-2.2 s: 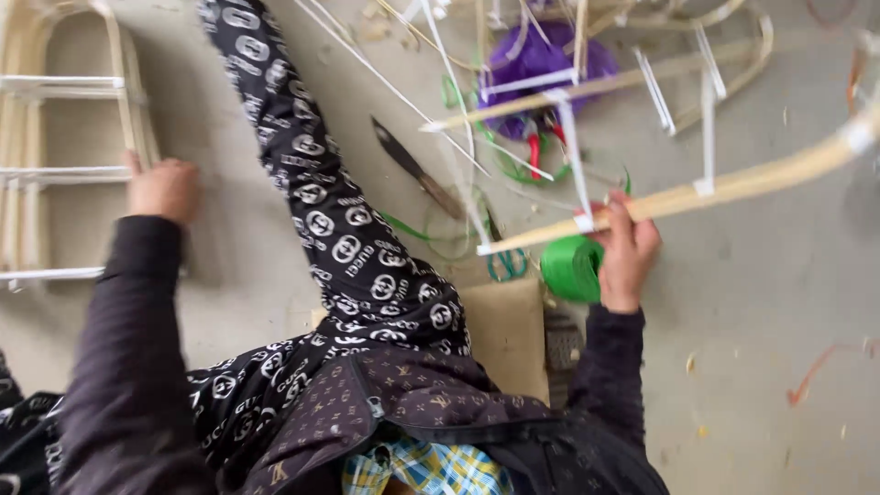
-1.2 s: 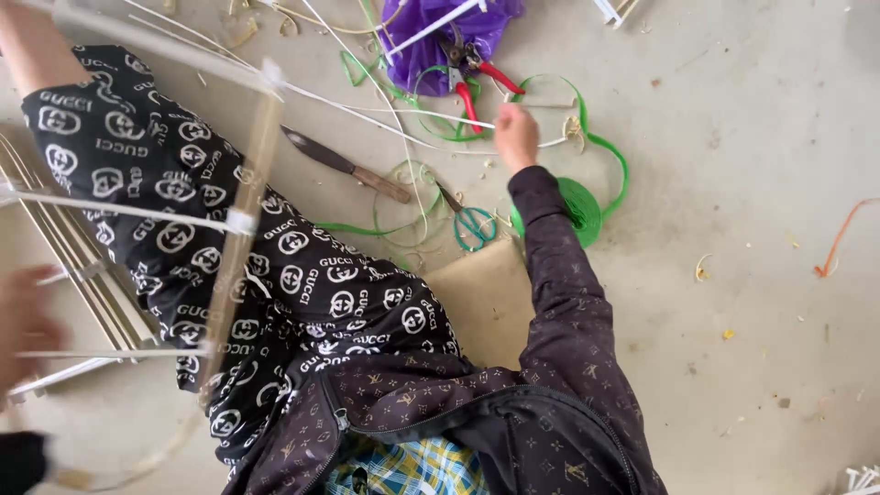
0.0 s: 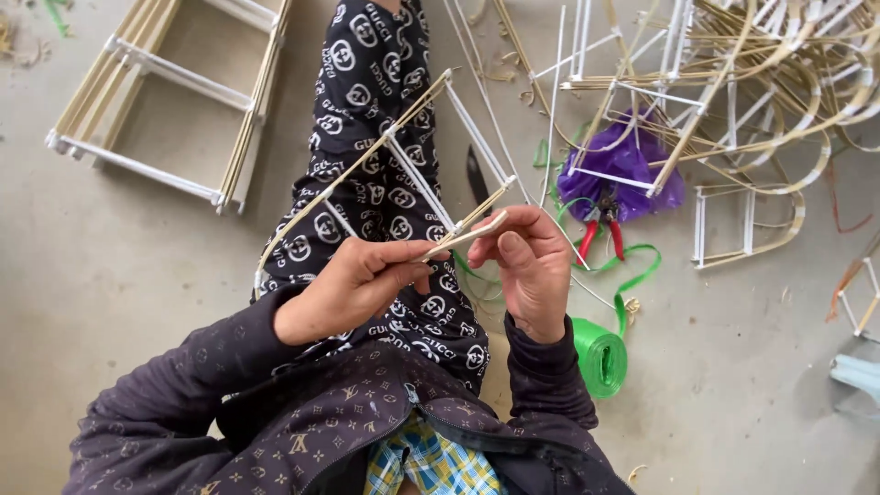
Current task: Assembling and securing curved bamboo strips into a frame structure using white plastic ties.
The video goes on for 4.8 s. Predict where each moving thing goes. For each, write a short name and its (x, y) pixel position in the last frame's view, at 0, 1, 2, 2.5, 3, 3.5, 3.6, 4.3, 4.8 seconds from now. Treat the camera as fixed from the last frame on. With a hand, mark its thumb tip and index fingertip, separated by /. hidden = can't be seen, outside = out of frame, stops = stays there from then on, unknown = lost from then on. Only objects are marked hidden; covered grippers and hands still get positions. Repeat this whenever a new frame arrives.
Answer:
arched bamboo frame with white crossbars: (417, 182) (417, 182) (442, 167) (452, 135) (518, 158) (520, 161) (515, 161) (541, 257) (540, 259)
short bamboo stick: (463, 238) (484, 227) (736, 234) (403, 290) (362, 269) (358, 272) (350, 276) (361, 226) (357, 230)
left hand: (421, 270)/(446, 250) (375, 245)/(386, 225) (312, 216)/(323, 201) (352, 218)/(373, 209) (371, 228)/(392, 222) (371, 229)/(393, 220) (372, 231)/(392, 221) (379, 229)/(377, 223) (377, 231)/(378, 228)
right hand: (513, 234)/(503, 222) (563, 217)/(564, 214) (755, 294)/(743, 274) (463, 207)/(462, 201) (413, 201)/(423, 201) (404, 207)/(404, 197) (402, 207)/(404, 197) (407, 220)/(405, 210) (401, 222)/(398, 215)

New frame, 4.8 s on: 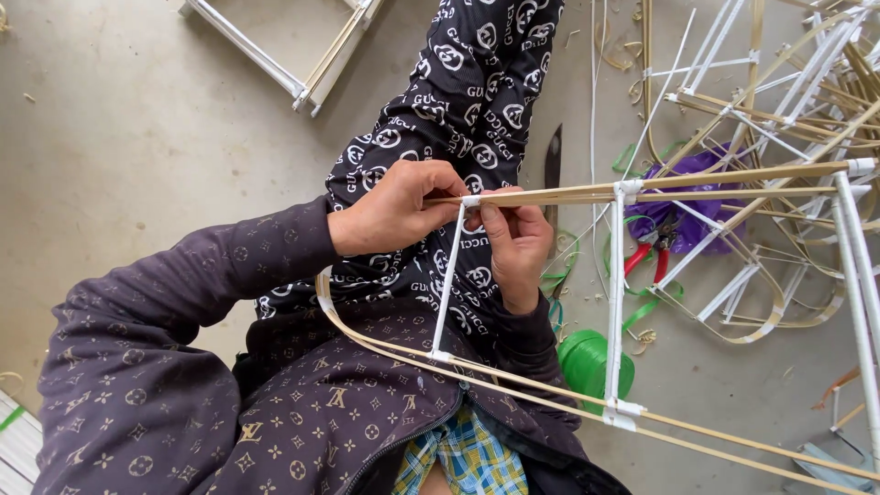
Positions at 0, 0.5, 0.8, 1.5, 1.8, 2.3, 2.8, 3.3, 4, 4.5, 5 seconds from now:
arched bamboo frame with white crossbars: (615, 292) (576, 247) (524, 220) (471, 122) (416, 71) (473, 80) (411, 116) (432, 139) (455, 155) (448, 154) (639, 262)
short bamboo stick: (443, 201) hidden hidden hidden (447, 174) (482, 198) (436, 208) (393, 217) (407, 235) hidden hidden
long white plastic tie: (660, 99) (660, 99) (660, 99) (660, 99) (660, 99) (660, 99) (660, 99) (660, 99) (649, 211) (651, 197) (614, 204)
left hand: (464, 209)/(465, 206) (445, 200)/(449, 195) (425, 196)/(429, 186) (421, 168)/(420, 153) (480, 89)/(481, 83) (526, 114)/(525, 109) (422, 149)/(416, 142) (425, 166)/(422, 159) (442, 183)/(440, 168) (435, 176)/(442, 163) (469, 210)/(468, 205)
right hand: (486, 206)/(484, 197) (465, 199)/(464, 190) (452, 194)/(453, 180) (599, 257)/(607, 252) (619, 257)/(623, 251) (531, 249)/(535, 241) (608, 266)/(614, 263) (589, 259)/(587, 250) (566, 273)/(565, 263) (580, 273)/(585, 269) (511, 233)/(514, 226)

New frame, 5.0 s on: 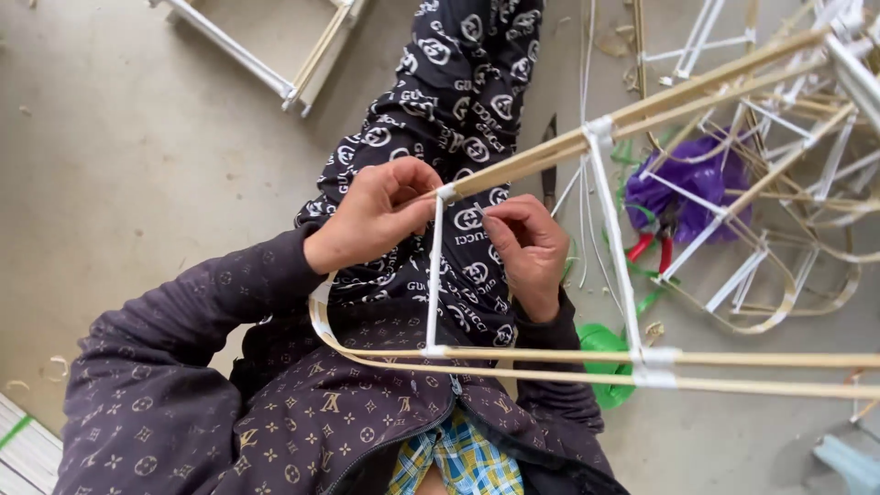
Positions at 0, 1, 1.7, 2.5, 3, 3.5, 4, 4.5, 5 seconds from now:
arched bamboo frame with white crossbars: (616, 247) (621, 287) (617, 307) (609, 323) (609, 318) (610, 311) (612, 325) (497, 227) (514, 248)
short bamboo stick: hidden (412, 213) (414, 218) (419, 224) (416, 222) (418, 221) (389, 185) (358, 147) (391, 168)
long white plastic tie: (571, 186) (558, 158) (541, 165) (537, 173) (535, 173) (537, 178) (569, 156) (566, 153) (592, 128)
left hand: (441, 202)/(440, 197) (439, 216)/(443, 199) (439, 222)/(440, 206) (439, 233)/(439, 214) (433, 226)/(456, 199) (435, 223)/(450, 206) (442, 208)/(462, 194) (430, 189)/(454, 168) (464, 232)/(493, 211)
right hand: (487, 224)/(489, 217) (477, 220)/(483, 219) (476, 225)/(479, 219) (468, 233)/(474, 226) (465, 229)/(469, 220) (464, 227)/(469, 219) (487, 188)/(504, 159) (808, 305)/(793, 292) (509, 203)/(494, 235)

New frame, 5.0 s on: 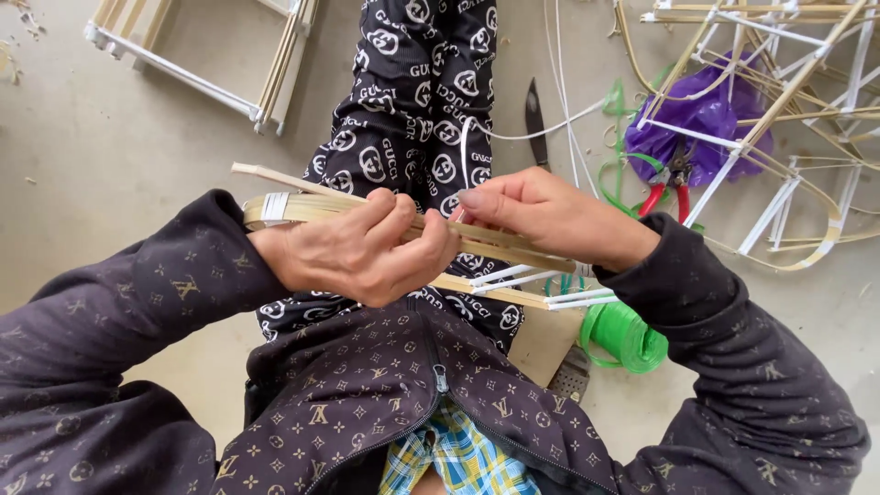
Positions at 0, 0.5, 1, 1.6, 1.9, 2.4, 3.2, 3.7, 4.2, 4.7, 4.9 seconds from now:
arched bamboo frame with white crossbars: (474, 254) (450, 223) (454, 196) (445, 181) (442, 178) (451, 164) (462, 125) (496, 127) (494, 109) (529, 149) (542, 144)
short bamboo stick: (330, 193) (341, 160) (296, 187) (308, 225) (309, 232) (309, 234) (293, 208) (312, 213) (285, 192) (297, 216) (295, 203)
long white plastic tie: (495, 135) (514, 143) (462, 126) (448, 123) (483, 141) (493, 252) (532, 222) (562, 177) (569, 237) (483, 257) (523, 277)
left hand: (421, 244)/(446, 220) (439, 228)/(450, 219) (386, 237)/(407, 223) (397, 253)/(394, 243) (399, 252)/(390, 248) (401, 243)/(400, 232) (389, 209)/(386, 199) (403, 209)/(400, 200) (387, 185)/(382, 177) (393, 246)/(403, 230) (393, 248)/(406, 232)
right hand: (467, 205)/(462, 238) (484, 222)/(479, 234) (429, 222)/(435, 224) (409, 247)/(412, 238) (415, 247)/(414, 237) (427, 272)/(419, 267) (453, 276)/(454, 268) (469, 229)/(471, 228) (472, 291)/(469, 267) (437, 216)/(427, 205) (435, 239)/(423, 226)

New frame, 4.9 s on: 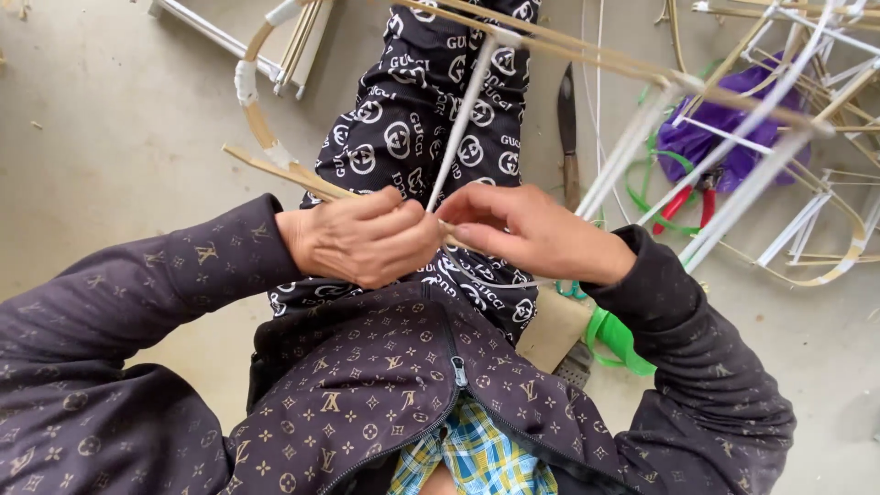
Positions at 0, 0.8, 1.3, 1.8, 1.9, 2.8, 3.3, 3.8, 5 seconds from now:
arched bamboo frame with white crossbars: (584, 144) (487, 201) (486, 200) (478, 192) (478, 190) (477, 189) (487, 173) (489, 169) (519, 138)
short bamboo stick: (319, 187) (335, 187) (331, 180) (323, 193) (322, 188) (327, 193) (330, 176) (342, 192) (327, 183)
long white plastic tie: (550, 282) (504, 292) (500, 294) (500, 291) (499, 288) (578, 180) (621, 156) (455, 179) (544, 194)
left hand: (417, 241)/(433, 226) (408, 248)/(415, 237) (405, 246)/(412, 236) (398, 252)/(406, 239) (399, 251)/(408, 238) (407, 251)/(414, 241) (415, 231)/(424, 225) (432, 231)/(433, 227) (434, 193)/(439, 185)
right hand: (460, 234)/(447, 220) (432, 237)/(414, 246) (446, 248)/(425, 236) (436, 243)/(423, 232) (434, 246)/(424, 239) (419, 217)/(422, 216) (425, 190)/(431, 195) (432, 182)/(441, 185) (462, 250)/(456, 239)

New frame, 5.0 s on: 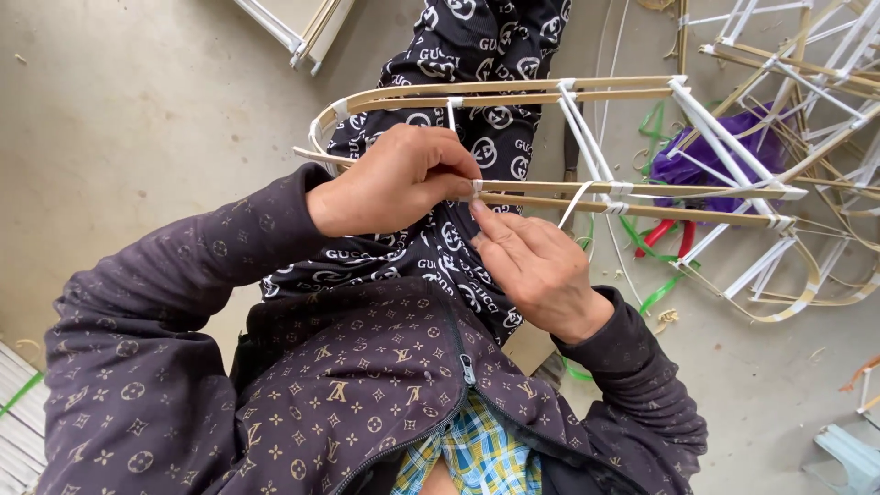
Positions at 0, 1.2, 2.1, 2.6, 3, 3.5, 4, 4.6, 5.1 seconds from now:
arched bamboo frame with white crossbars: (557, 144) (546, 183) (530, 193) (539, 205) (556, 159) (521, 203) (514, 143) (520, 141) (545, 151)
short bamboo stick: (357, 165) (358, 174) (379, 171) (375, 179) (352, 169) (361, 174) (368, 178) (368, 169) (373, 165)
long white plastic tie: (575, 202) (484, 301) (461, 287) (506, 227) (557, 159) (597, 126) (576, 87) (528, 90) (582, 199)
left hand: (465, 188)/(469, 181) (435, 247)/(437, 237) (419, 252)/(439, 238) (420, 257)/(448, 243) (446, 234)/(464, 225) (442, 260)/(456, 248) (443, 211)/(465, 193) (446, 201)/(448, 200) (473, 195)/(483, 180)
right hand: (485, 248)/(482, 237) (463, 241)/(443, 228) (450, 235)/(453, 222) (471, 228)/(465, 212) (587, 93)/(637, 49) unknown

